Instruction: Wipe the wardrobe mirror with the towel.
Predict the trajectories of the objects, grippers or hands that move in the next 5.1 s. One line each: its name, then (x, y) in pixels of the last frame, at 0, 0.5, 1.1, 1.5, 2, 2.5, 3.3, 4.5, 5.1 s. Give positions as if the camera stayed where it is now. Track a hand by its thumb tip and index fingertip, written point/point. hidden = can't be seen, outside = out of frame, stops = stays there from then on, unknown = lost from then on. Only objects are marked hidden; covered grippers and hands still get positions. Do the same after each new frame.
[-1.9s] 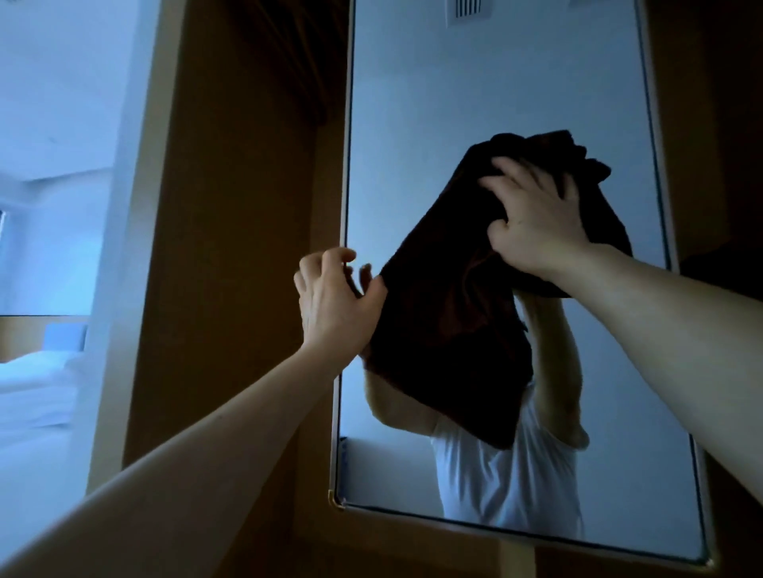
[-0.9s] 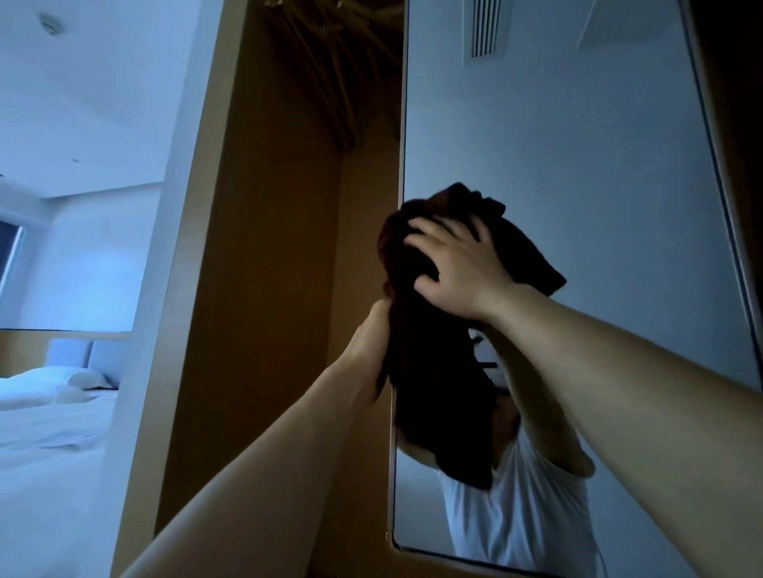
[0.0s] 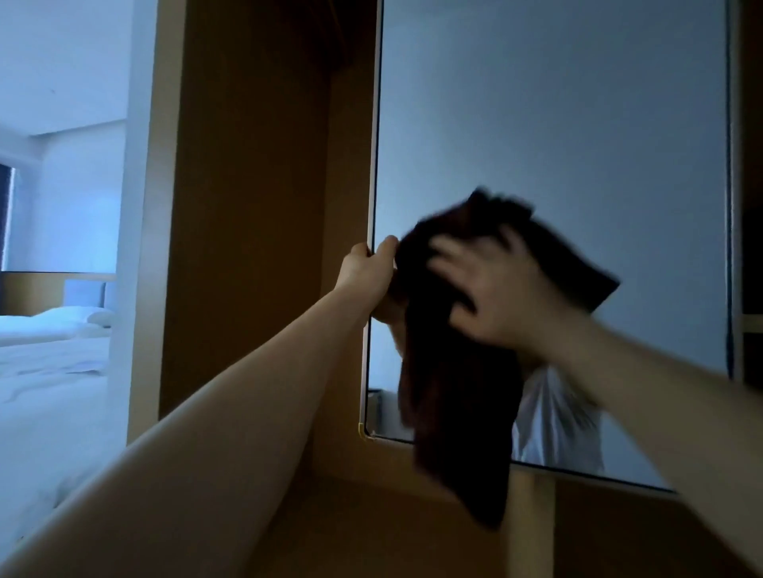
dark brown towel: (477, 334) (521, 293) (547, 372) (579, 308) (581, 436) (570, 315) (553, 313) (563, 87) outside
left hand: (394, 236)/(382, 252) (411, 258)/(367, 247) (459, 400)/(485, 377) (503, 343)/(520, 311) (511, 432)/(520, 438) (509, 331)/(506, 308) (481, 355)/(493, 321) (528, 121)/(512, 81) (534, 5)/outside
right hand: (452, 305)/(443, 265) (496, 264)/(507, 218) (544, 375)/(557, 320) (584, 320)/(601, 269) (589, 467)/(583, 402) (586, 331)/(605, 282) (563, 317)/(578, 260) (581, 79)/(599, 34) outside

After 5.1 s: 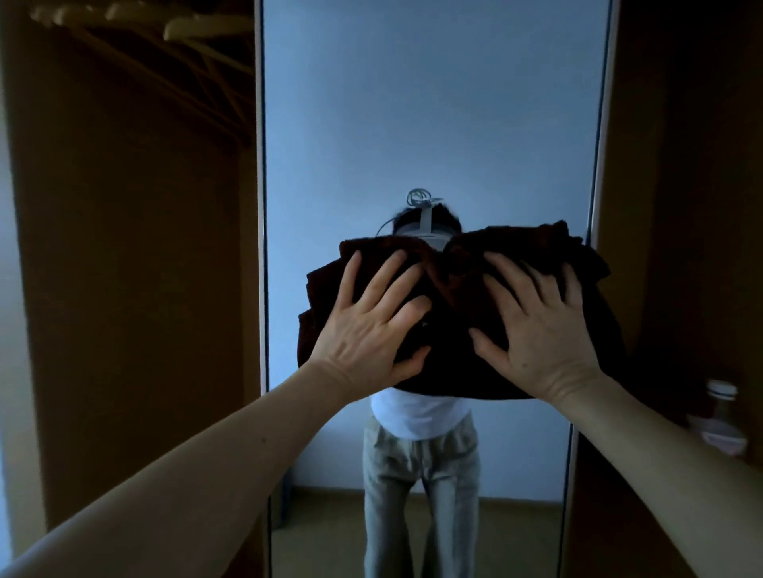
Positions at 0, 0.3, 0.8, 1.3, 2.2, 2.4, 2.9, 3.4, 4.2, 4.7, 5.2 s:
dark brown towel: (455, 313) (454, 318) (451, 332) (450, 408) (431, 225) (426, 166) (429, 223) outside outside (432, 9) (488, 85)
left hand: (421, 341)/(417, 297) (420, 345)/(418, 300) (418, 355)/(415, 313) (416, 433)/(429, 400) (387, 258)/(391, 219) (387, 206)/(385, 161) (386, 258)/(401, 218) outside outside (392, 43)/outside (463, 103)/(461, 51)
right hand: (472, 321)/(485, 265) (471, 324)/(480, 267) (467, 336)/(487, 284) (473, 439)/(478, 382) (453, 242)/(461, 191) (446, 169)/(467, 113) (455, 244)/(459, 191) outside outside outside (515, 92)/(540, 51)

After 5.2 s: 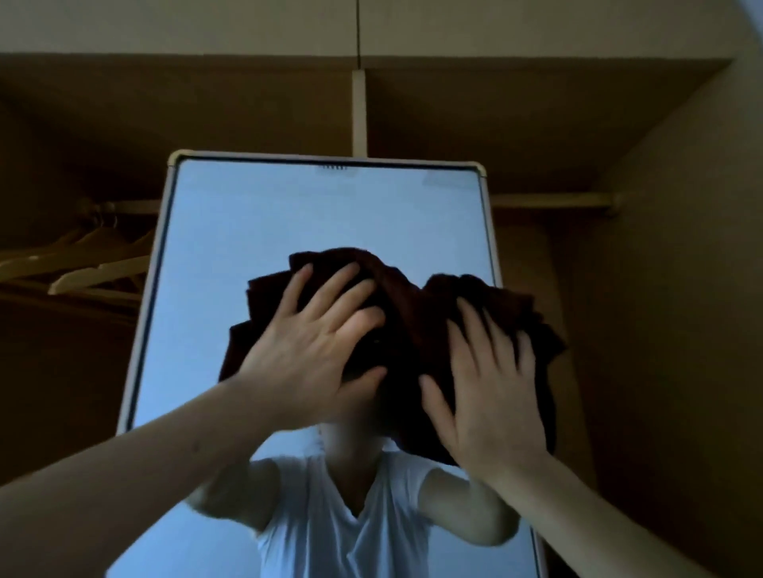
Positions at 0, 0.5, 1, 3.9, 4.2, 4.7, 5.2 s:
dark brown towel: (399, 352) (405, 246) outside (327, 258) (356, 273) (270, 293) (283, 287)
left hand: (375, 371)/(370, 317) (404, 261)/(388, 215) outside (281, 266)/(281, 246) (189, 164)/(164, 156) (172, 158)/(194, 190) (189, 176)/(192, 201)
right hand: (425, 365)/(444, 318) (429, 253)/(453, 216) outside (292, 152)/(293, 147) (301, 158)/(295, 159) (214, 177)/(204, 140) (255, 174)/(243, 136)

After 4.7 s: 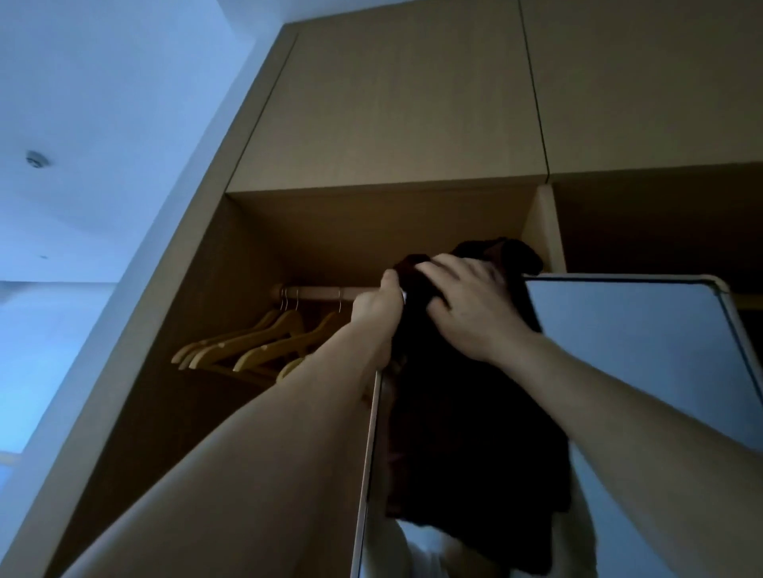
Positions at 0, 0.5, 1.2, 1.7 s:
dark brown towel: (471, 405) (484, 400) (728, 476) outside
left hand: (392, 273)/(399, 297) (398, 286)/(391, 303) (685, 293)/(671, 257) outside
right hand: (429, 291)/(416, 256) (466, 289)/(451, 253) (676, 344)/(675, 296) outside

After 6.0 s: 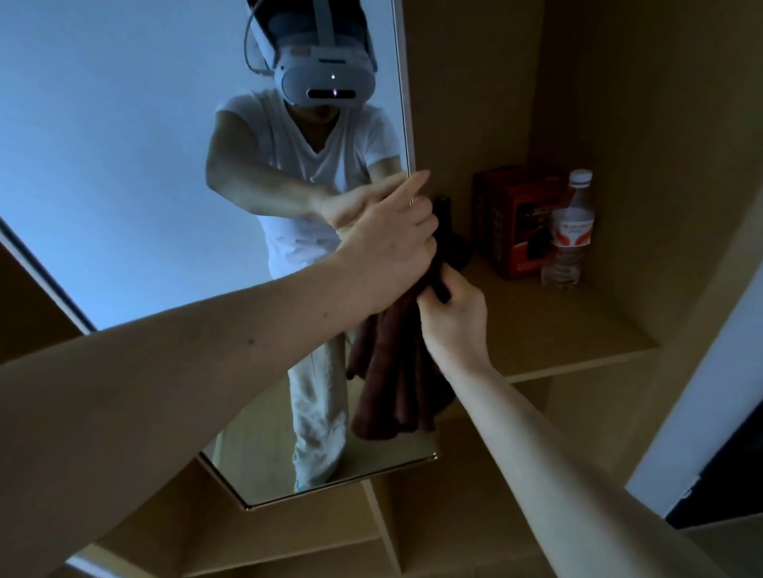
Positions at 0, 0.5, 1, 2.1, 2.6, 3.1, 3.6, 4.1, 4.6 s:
dark brown towel: (403, 340) (432, 396) (436, 413) (396, 488) (362, 504) (307, 511) (324, 507) (292, 570) (314, 529)
right hand: (423, 280)/(411, 272) (439, 364)/(430, 366) (428, 410)/(449, 387) (410, 475)/(421, 468) (379, 483)/(387, 475) (310, 495)/(321, 490) (322, 500)/(332, 492) (263, 548)/(264, 531) (347, 480)/(346, 478)

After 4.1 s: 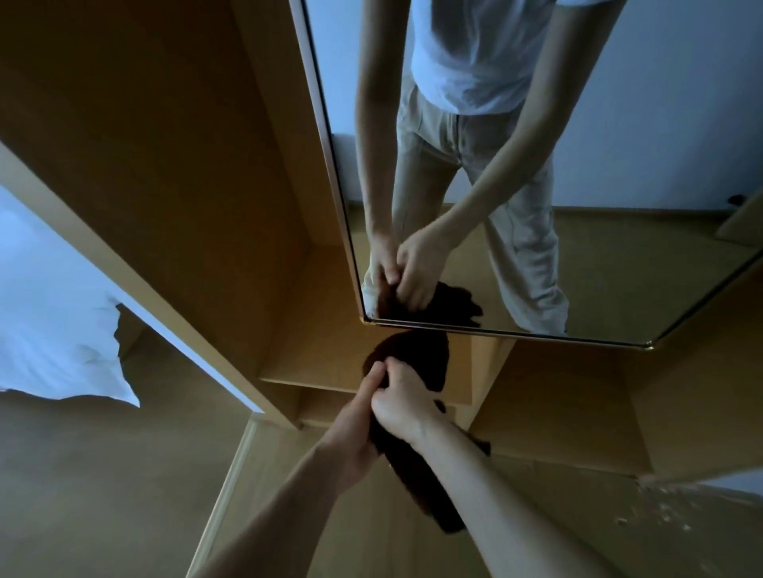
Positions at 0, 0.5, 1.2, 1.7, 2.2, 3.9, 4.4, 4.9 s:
dark brown towel: (415, 411) (453, 376) (396, 350) (375, 321) (346, 279) (9, 12) (312, 143) (295, 96)
left hand: (381, 368)/(408, 386) (411, 309)/(457, 320) (333, 288)/(371, 303) unknown
right hand: (384, 376)/(379, 359) (507, 331)/(500, 329) (513, 333)/(504, 334) unknown

